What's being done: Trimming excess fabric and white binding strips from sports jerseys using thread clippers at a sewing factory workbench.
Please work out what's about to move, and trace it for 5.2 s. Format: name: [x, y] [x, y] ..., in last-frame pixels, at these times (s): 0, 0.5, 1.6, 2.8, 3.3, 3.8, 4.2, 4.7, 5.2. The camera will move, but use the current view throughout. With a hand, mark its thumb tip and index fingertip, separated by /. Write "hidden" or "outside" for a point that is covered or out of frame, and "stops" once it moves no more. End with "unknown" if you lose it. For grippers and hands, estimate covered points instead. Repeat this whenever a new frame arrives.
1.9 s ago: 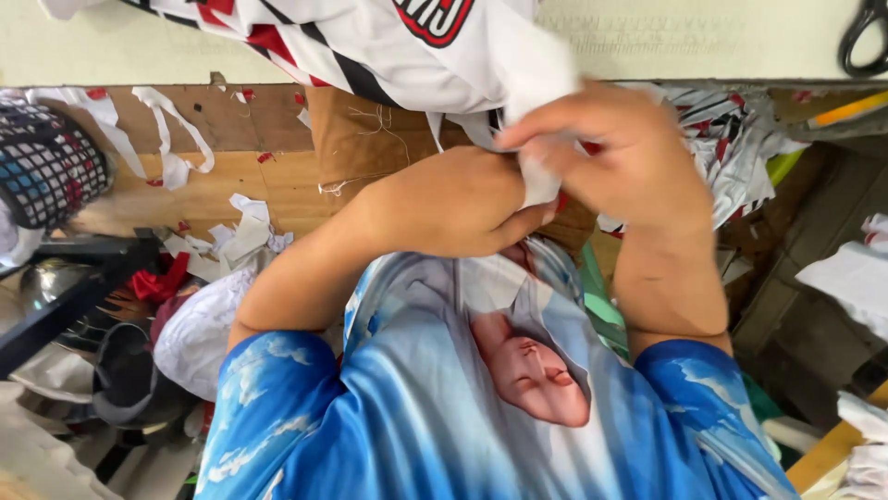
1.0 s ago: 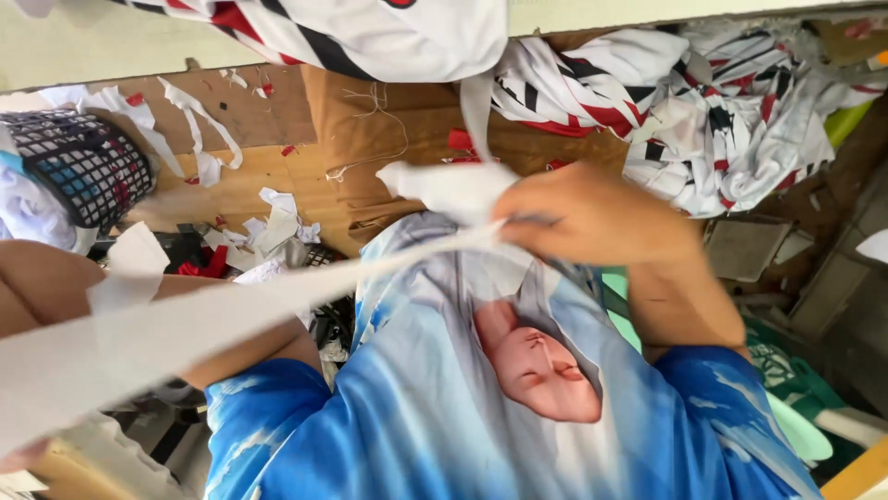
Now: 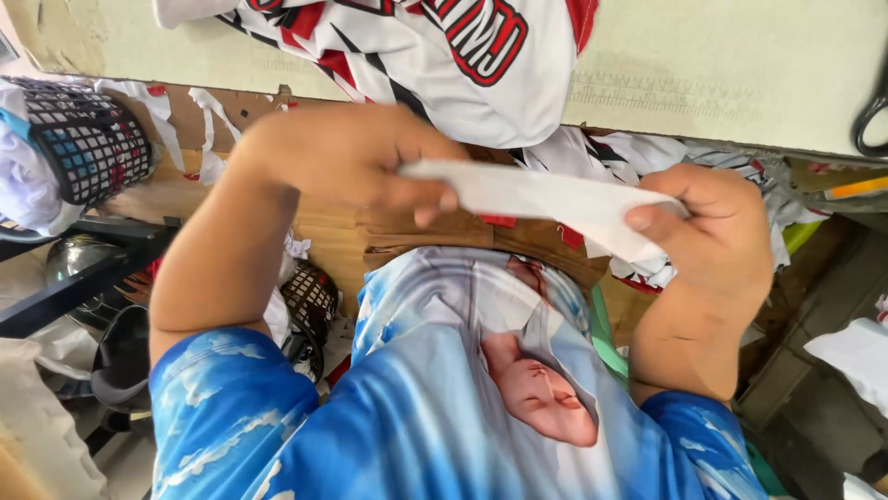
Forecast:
white fabric binding strip: [548, 197] [507, 202] [552, 189] [581, 92] [590, 26] outside outside outside outside
left hand: [448, 207]/[444, 221] [504, 190]/[476, 205] [538, 182]/[530, 185] outside outside outside outside outside outside
right hand: [624, 217]/[627, 207] [499, 205]/[495, 173] [567, 216]/[575, 203] [592, 129]/[615, 150] [593, 16]/outside outside outside outside [576, 24]/[589, 26]

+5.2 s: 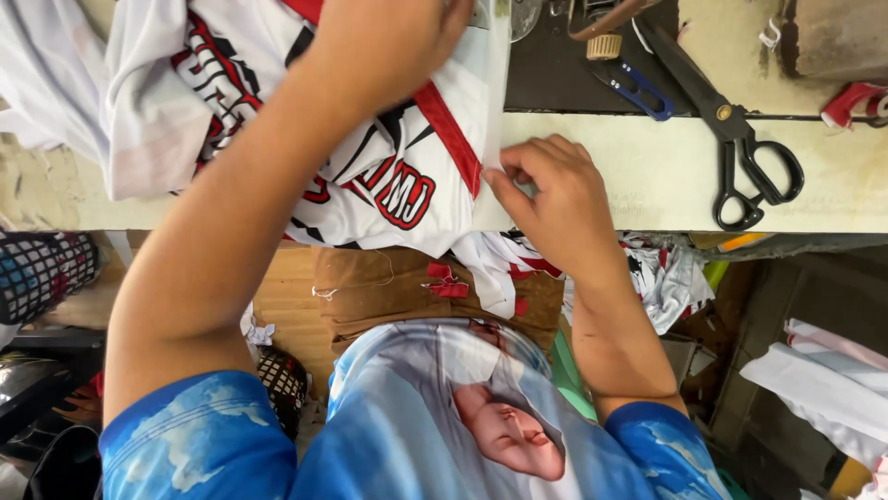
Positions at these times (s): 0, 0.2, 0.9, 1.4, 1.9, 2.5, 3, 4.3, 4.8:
white fabric binding strip: [494, 132] [570, 117] [540, 203] [526, 215] [509, 220] [485, 167] [483, 160] [464, 175] [529, 170]
white jersey with red and black print: [277, 97] [292, 119] [292, 115] [296, 119] [296, 123] [295, 123] [297, 126] [283, 137] [283, 136]
left hand: [464, 12]/[435, 32] [466, 127]/[480, 105] [460, 129]/[485, 107] [479, 119]/[494, 113] [500, 113]/[506, 106] [462, 119]/[508, 91] [468, 104]/[506, 83] [477, 106]/[498, 98] unknown
right hand: [491, 175]/[501, 175] [586, 153]/[589, 143] [554, 238]/[553, 233] [535, 259]/[535, 254] [515, 265]/[519, 266] [499, 151]/[504, 85] [495, 133]/[507, 49] [498, 132]/[506, 60] [509, 104]/[530, 58]

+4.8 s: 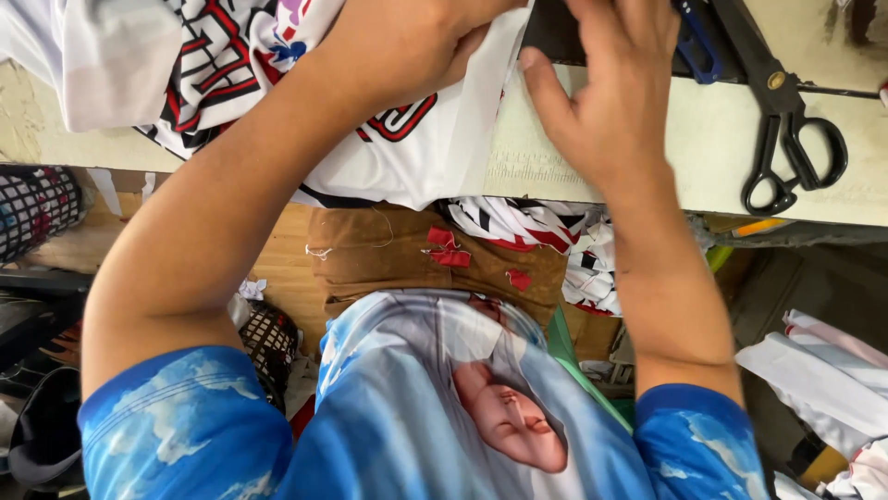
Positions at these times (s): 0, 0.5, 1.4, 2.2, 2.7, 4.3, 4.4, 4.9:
white fabric binding strip: [547, 130] [642, 130] [530, 316] [438, 248] [469, 165] [473, 90] [550, 125] [551, 205]
white jersey with red and black print: [268, 74] [265, 85] [270, 88] [280, 92] [294, 57] hidden [238, 59] [318, 128]
right hand: [531, 49]/outside [668, 215]/[671, 193] [523, 493]/[571, 458] [490, 229]/[491, 166] [486, 166]/[497, 139] [419, 142]/[420, 125] [533, 203]/[515, 194] [480, 288]/[506, 233]

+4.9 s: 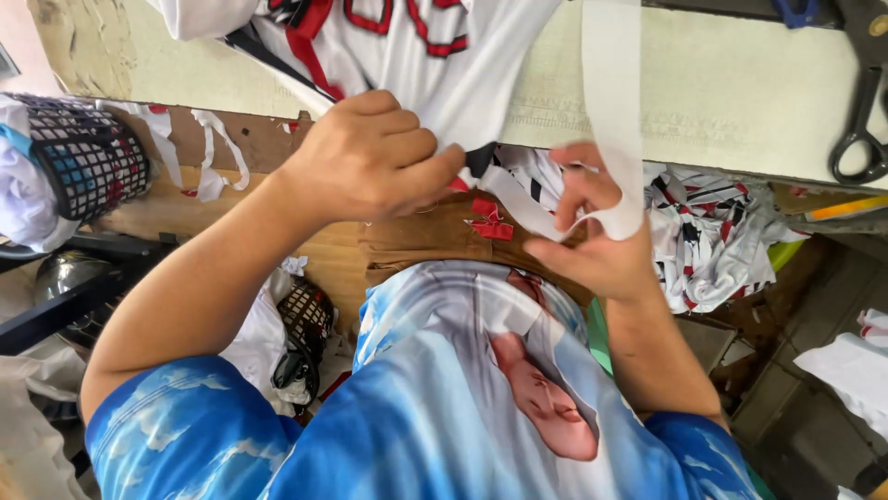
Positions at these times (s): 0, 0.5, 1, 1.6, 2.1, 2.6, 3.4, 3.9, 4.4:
white fabric binding strip: [615, 153] [547, 142] [734, 211] [578, 246] [540, 201] [565, 100] [541, 67] [546, 98] [551, 130]
white jersey with red and black print: [388, 56] [394, 29] [371, 23] [405, 3] outside outside outside outside outside
left hand: [456, 171]/[447, 155] [470, 187]/[462, 171] [528, 129]/[562, 80] [613, 69]/[613, 42] [608, 34]/[591, 31] [582, 63]/[576, 64] [561, 29]/[557, 40] unknown
right hand: [531, 243]/[566, 179] [538, 184]/[539, 181] [782, 358]/[726, 322] [541, 397]/[604, 377] [540, 285]/[560, 284] [579, 104]/[576, 114] [564, 98]/[551, 93] [618, 7]/outside [547, 173]/[523, 180]

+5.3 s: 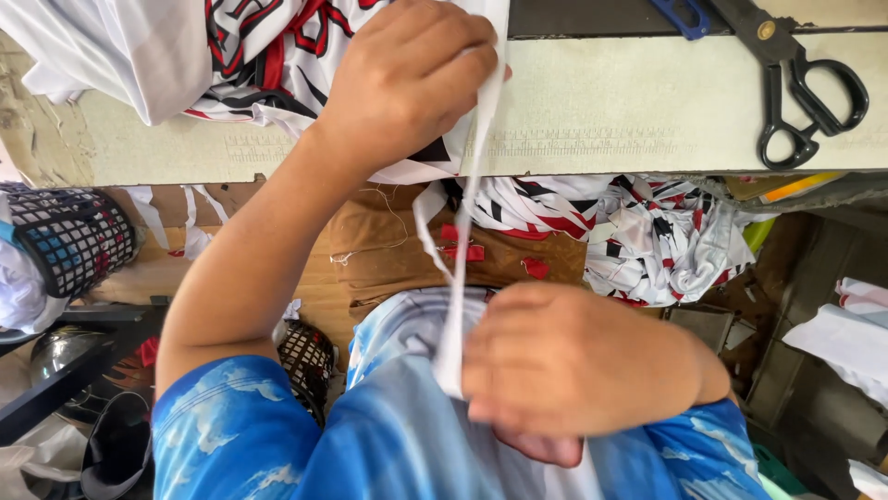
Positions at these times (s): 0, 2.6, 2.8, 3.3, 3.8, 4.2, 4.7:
white fabric binding strip: [461, 264] hidden [420, 137] [506, 213] [492, 278] [464, 277] [454, 270]
white jersey with red and black print: [277, 56] hidden [270, 11] [254, 32] [217, 93] [216, 81] [222, 71]
right hand: [474, 418]/[461, 391] [526, 55]/[509, 23] [472, 120]/[499, 33] [504, 278]/[471, 289] [487, 371]/[476, 403] [450, 378]/[455, 415] [427, 382]/[420, 411]

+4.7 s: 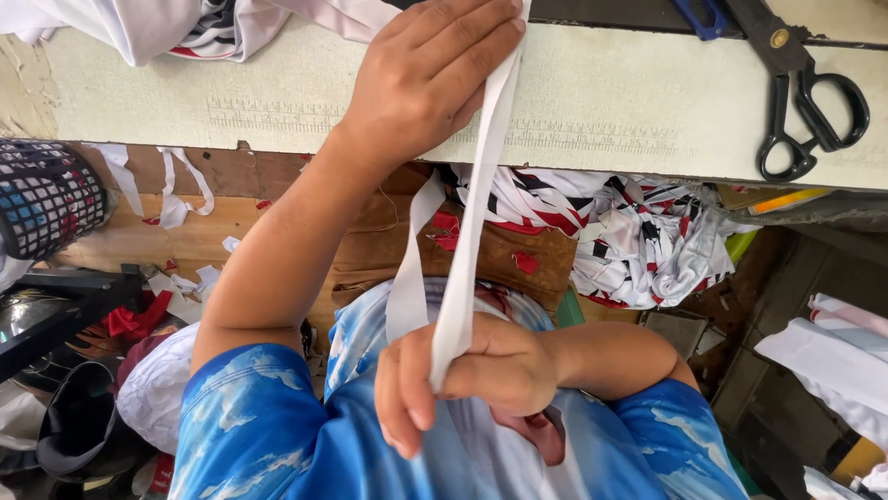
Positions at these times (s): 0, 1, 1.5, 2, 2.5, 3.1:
white fabric binding strip: [462, 264] [487, 113] [463, 95] [428, 78] [464, 59] [447, 62]
white jersey with red and black print: [222, 25] [223, 21] [220, 6] outside outside outside
left hand: [496, 55]/[517, 28] [494, 49]/[512, 38] [485, 33]/[511, 25] outside outside outside
right hand: [428, 381]/[418, 411] [567, 48]/[522, 39] [549, 53]/[515, 40] outside outside outside

